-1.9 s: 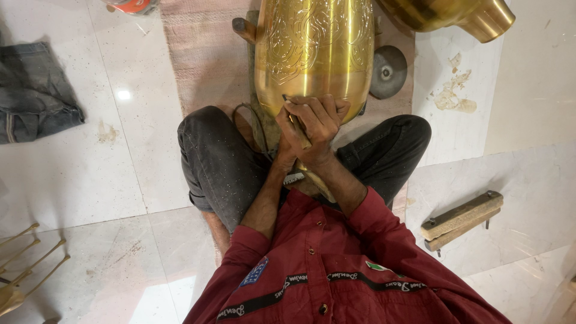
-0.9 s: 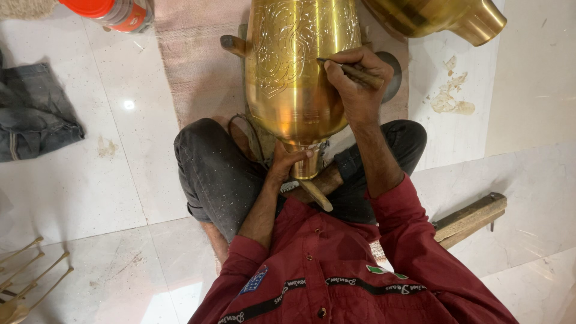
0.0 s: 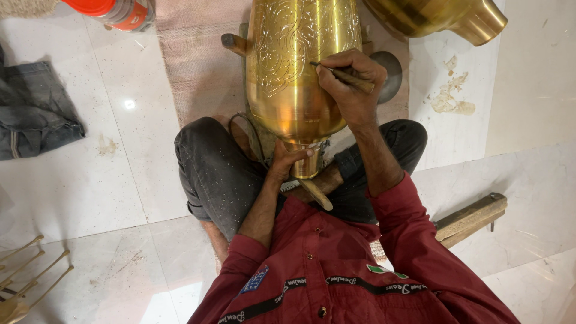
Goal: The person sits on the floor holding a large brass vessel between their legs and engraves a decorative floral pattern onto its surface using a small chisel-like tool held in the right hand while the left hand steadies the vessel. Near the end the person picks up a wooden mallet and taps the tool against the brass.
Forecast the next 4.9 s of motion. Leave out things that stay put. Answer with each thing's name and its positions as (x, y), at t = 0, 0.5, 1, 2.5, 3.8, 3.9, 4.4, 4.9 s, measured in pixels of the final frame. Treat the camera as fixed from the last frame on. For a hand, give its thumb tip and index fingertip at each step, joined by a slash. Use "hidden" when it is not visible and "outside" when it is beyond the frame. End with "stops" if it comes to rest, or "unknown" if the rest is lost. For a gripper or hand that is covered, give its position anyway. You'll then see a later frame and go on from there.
engraved brass vase: (303, 63) (302, 51) (295, 45) (288, 46) (293, 44) (294, 42) (296, 44) (298, 45)
small engraving chisel: (344, 76) (341, 82) (336, 78) (344, 77) (334, 75) (344, 73) (322, 95) (320, 93)
left hand: (316, 150)/(306, 123) (314, 148)/(303, 118) (306, 143)/(297, 116) (301, 142)/(292, 115) (306, 139)/(295, 112) (305, 138)/(295, 111) (307, 139)/(300, 112) (311, 139)/(304, 116)
right hand: (322, 67)/(325, 63) (320, 76)/(323, 72) (314, 74)/(316, 70) (319, 68)/(321, 69) (309, 67)/(311, 64) (321, 59)/(325, 56) (309, 79)/(312, 75) (306, 79)/(308, 75)

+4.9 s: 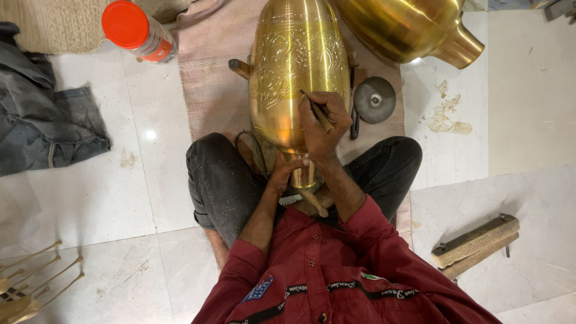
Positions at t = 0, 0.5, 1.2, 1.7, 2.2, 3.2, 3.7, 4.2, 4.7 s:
small engraving chisel: (318, 112) (308, 113) (307, 118) (300, 122) (301, 125) (363, 108) (329, 200) (304, 218) (295, 214)
left hand: (313, 156)/(307, 137) (313, 158)/(310, 138) (317, 157)/(311, 142) (317, 157)/(313, 138) (318, 157)/(315, 141) (319, 155)/(306, 134) (268, 166)/(239, 152) (196, 227)/(215, 236) (198, 229)/(211, 243)
right hand: (305, 99)/(307, 96) (294, 103)/(297, 99) (293, 109)/(296, 103) (285, 116)/(289, 110) (285, 119)/(288, 114) (342, 95)/(346, 95) (334, 195)/(320, 193) (290, 226)/(294, 222) (278, 226)/(282, 218)

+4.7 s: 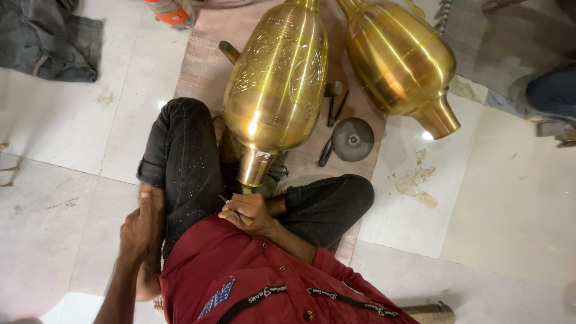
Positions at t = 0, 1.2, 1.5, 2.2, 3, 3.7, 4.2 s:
small engraving chisel: (236, 211) (252, 211) (250, 208) (285, 247) (343, 312) (382, 260) (389, 236)
left hand: (143, 191)/(153, 213) (231, 100)/(228, 72) (224, 103)/(227, 77) (218, 120)/(219, 97) (205, 151)/(213, 131) (237, 164)/(247, 150) (201, 224)/(211, 210)
right hand: (212, 214)/(222, 210) (245, 200)/(230, 189) (245, 200)/(233, 190) (325, 195)/(337, 187) outside/(315, 319) (359, 263)/(371, 264) (355, 240)/(368, 245)

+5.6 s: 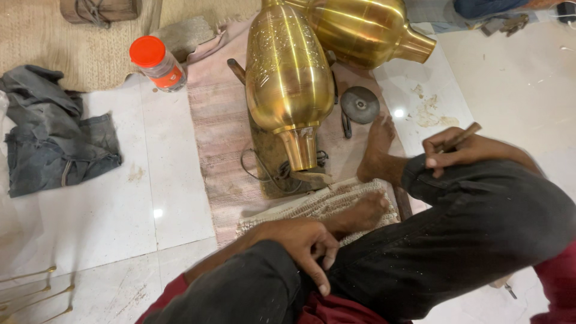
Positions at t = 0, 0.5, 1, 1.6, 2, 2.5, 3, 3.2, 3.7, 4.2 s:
engraved brass vase: (288, 70) (288, 70) (288, 70) (289, 67) (294, 93) (292, 98) (288, 105) (293, 94) stops
small engraving chisel: (456, 140) (435, 136) (412, 126) (423, 169) (429, 193) (436, 219) (411, 257) (389, 238) hidden hidden
left hand: (321, 286)/(321, 268) (235, 161)/(239, 160) (338, 189)/(326, 159) (304, 182)/(305, 173) (311, 221)/(316, 210) (320, 241)/(311, 226) (311, 232)/(309, 230) (335, 220)/(333, 192) (243, 185)/(247, 190) (191, 231)/(187, 244)
right hand: (427, 162)/(438, 169) (405, 147)/(414, 161) (399, 141)/(387, 129) (437, 170)/(431, 164) (418, 151)/(409, 152) (414, 191)/(404, 200) (399, 234)/(394, 243) (392, 219)/(387, 214) (426, 267)/(430, 266) (378, 300)/(381, 290)

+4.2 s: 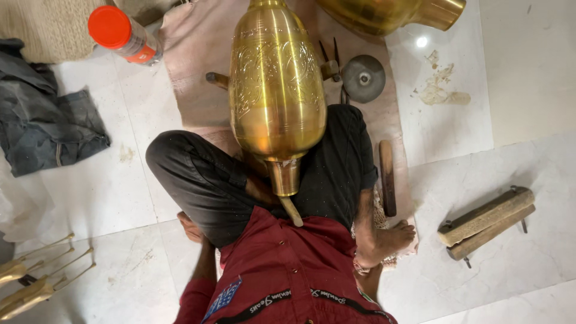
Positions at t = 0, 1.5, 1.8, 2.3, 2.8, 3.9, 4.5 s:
small engraving chisel: hidden hidden hidden (189, 121) (266, 63) (156, 193) hidden
flat wooden mallet stick: (388, 178) (388, 178) (388, 178) (388, 178) (388, 178) (386, 166) hidden
left hand: (190, 194)/(187, 203) (206, 191)/(190, 193) (203, 194)/(191, 195) (197, 118)/(193, 102) (270, 73)/(276, 74) (155, 177)/(151, 184) (202, 179)/(187, 185)
right hand: (355, 252)/(360, 243) (336, 204)/(351, 186) (342, 190)/(350, 176) (350, 198)/(350, 189) (390, 197)/(394, 206) (379, 180)/(391, 156) (375, 187)/(393, 171)

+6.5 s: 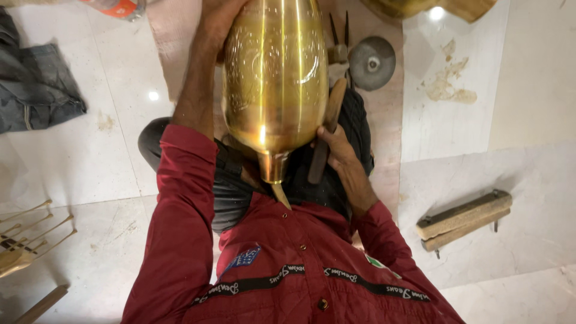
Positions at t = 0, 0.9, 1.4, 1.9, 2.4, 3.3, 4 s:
small engraving chisel: hidden (166, 131) (142, 102) (200, 91) (249, 49) (258, 58) (257, 59)
flat wooden mallet stick: (327, 131) (359, 146) (367, 146) (395, 134) (399, 59) (345, 52) (339, 41)
left hand: outside (176, 123)/(158, 124) (155, 85)/(168, 98) (217, 91)/(210, 85) (259, 58)/(251, 35) (270, 64)/(251, 42) (269, 63)/(246, 43)
right hand: (311, 117)/(309, 109) (348, 154)/(359, 158) (362, 144)/(367, 136) (410, 109)/(401, 100) (373, 115)/(391, 89) (382, 84)/(367, 51) (387, 63)/(364, 34)

